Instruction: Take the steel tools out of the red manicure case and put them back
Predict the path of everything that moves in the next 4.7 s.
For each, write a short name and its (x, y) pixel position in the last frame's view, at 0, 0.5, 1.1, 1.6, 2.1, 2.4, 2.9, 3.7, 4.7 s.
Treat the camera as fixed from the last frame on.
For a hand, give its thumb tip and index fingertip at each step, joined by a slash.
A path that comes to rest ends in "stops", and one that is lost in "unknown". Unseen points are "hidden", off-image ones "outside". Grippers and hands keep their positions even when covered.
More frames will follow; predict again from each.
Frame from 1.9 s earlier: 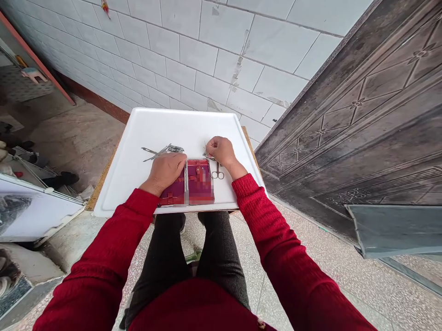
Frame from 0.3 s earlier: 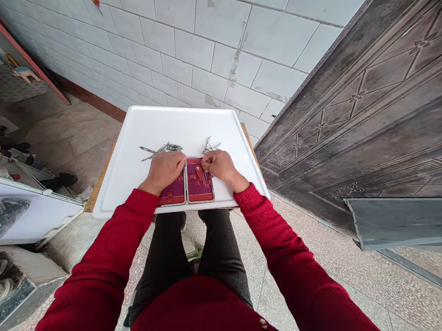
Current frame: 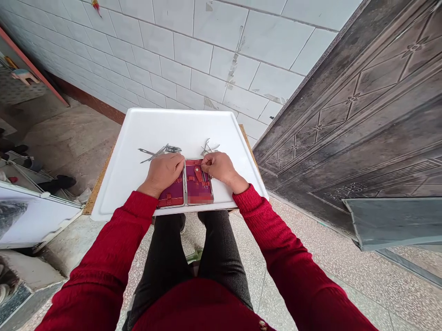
steel cuticle nipper: (207, 146) (207, 146) (207, 146) (207, 146) (207, 146) (207, 146) (207, 146) (207, 147) (195, 140)
left hand: (181, 160)/(182, 166) (180, 160)/(181, 166) (181, 160)/(181, 166) (181, 160)/(181, 165) (181, 160)/(182, 164) (181, 160)/(182, 165) (181, 160)/(182, 165) (207, 140)/(201, 140) (186, 134)/(185, 140)
right hand: (204, 167)/(203, 169) (215, 142)/(216, 146) (212, 152)/(213, 156) (213, 152)/(214, 156) (212, 152)/(213, 156) (215, 152)/(214, 156) (221, 148)/(219, 151) (221, 146)/(220, 150) (213, 149)/(211, 142)

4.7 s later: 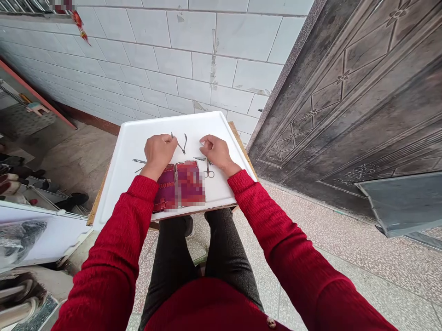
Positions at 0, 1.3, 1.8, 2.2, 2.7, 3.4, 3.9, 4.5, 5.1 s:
steel cuticle nipper: (182, 145) (188, 156) (187, 156) (180, 148) (174, 149) (190, 157) (188, 162) (192, 166) (192, 173)
left hand: (173, 141)/(174, 146) (179, 158)/(181, 167) (179, 156)/(182, 163) (181, 147)/(182, 152) (176, 148)/(179, 153) (190, 175)/(191, 173) (188, 172)/(190, 178) (189, 171)/(194, 170) (182, 171)/(187, 170)
right hand: (202, 150)/(199, 145) (203, 155)/(200, 158) (201, 153)/(199, 156) (192, 155)/(190, 158) (184, 151)/(188, 156) (196, 152)/(197, 157) (193, 156)/(193, 160) (191, 162)/(193, 165) (189, 165)/(196, 170)

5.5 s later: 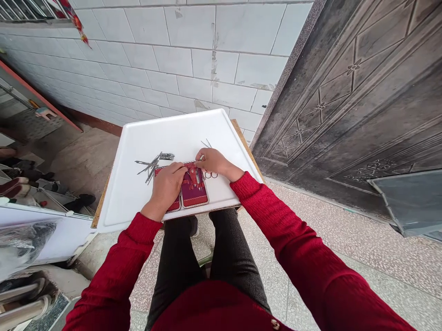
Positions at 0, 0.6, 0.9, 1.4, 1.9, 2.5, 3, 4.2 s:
small steel nail clipper: hidden (202, 159) (201, 159) (198, 156) (187, 165) (188, 171) stops
left hand: (184, 172)/(189, 173) (183, 172)/(186, 176) (182, 173)/(186, 176) (182, 173)/(186, 175) (180, 169)/(182, 161) (182, 169)/(187, 171) (184, 171)/(187, 173) (185, 173)/(188, 175)
right hand: (196, 165)/(197, 166) (209, 150)/(206, 152) (204, 159)/(204, 157) (202, 156)/(202, 160) (189, 164)/(193, 167) (185, 173)/(191, 173) (192, 178)/(195, 178) (194, 174)/(194, 178)

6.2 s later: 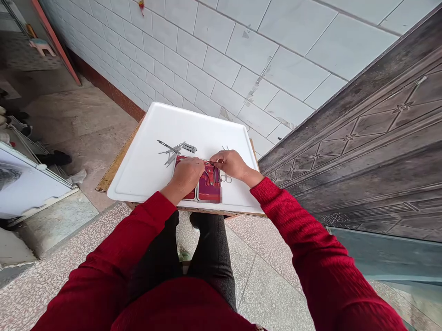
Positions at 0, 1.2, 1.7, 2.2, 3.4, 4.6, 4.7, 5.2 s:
small steel nail clipper: (210, 164) (220, 163) (222, 164) (214, 165) (215, 169) stops
left hand: (201, 169)/(202, 174) (210, 165)/(210, 168) (211, 165)/(210, 167) (210, 166)/(209, 168) stops
right hand: (215, 165)/(210, 166) (219, 163)/(214, 161) (216, 163)/(214, 161) (212, 162)/(208, 161) (232, 156)/(233, 160) (235, 155)/(234, 158) (235, 154)/(235, 157) (231, 151)/(233, 154)

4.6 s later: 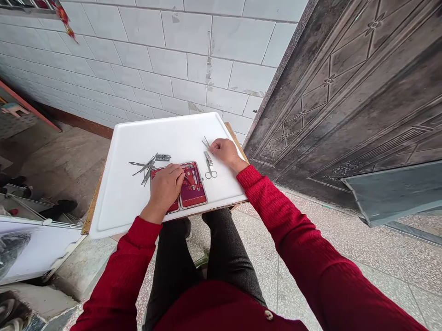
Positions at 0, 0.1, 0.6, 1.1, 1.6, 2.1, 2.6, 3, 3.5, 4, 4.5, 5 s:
steel tweezers: (207, 143) (206, 144) (206, 143) (197, 159) (197, 170) (196, 174) stops
right hand: (211, 149)/(212, 152) (211, 148)/(212, 151) (207, 146)/(210, 149) (195, 164)/(200, 163) (196, 175)/(200, 174) (193, 174)/(201, 171) (191, 166)/(194, 165) (192, 168)/(197, 168) (190, 170)/(196, 169) (210, 146)/(216, 151) (210, 159)/(214, 162) (210, 163)/(212, 165)

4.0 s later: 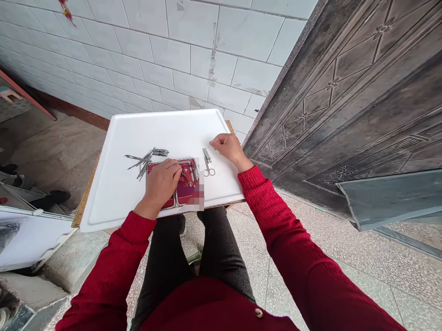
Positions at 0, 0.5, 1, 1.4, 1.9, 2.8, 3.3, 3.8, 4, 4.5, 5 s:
large steel nail clipper: (207, 156) (209, 157) (206, 156) (204, 158) (193, 174) (179, 182) stops
small steel scissors: (208, 168) (208, 168) (208, 168) (208, 168) (208, 168) (208, 168) (208, 168) (208, 167) (209, 167) (209, 168) (201, 187)
left hand: (180, 168)/(183, 172) (179, 168)/(183, 172) (179, 168)/(182, 172) (174, 166)/(179, 171) (165, 174)/(171, 175) (165, 175)/(172, 179) (168, 176)/(174, 176) (177, 181)/(182, 182) stops
right hand: (210, 143)/(215, 148) (208, 157)/(212, 160) (208, 160)/(211, 163) (207, 163)/(210, 165) (193, 183)/(203, 180) (176, 191)/(179, 177) (174, 185)/(177, 177) (213, 171)/(214, 169) (211, 173)/(214, 171) (213, 175)/(214, 171) (209, 199)/(204, 193)

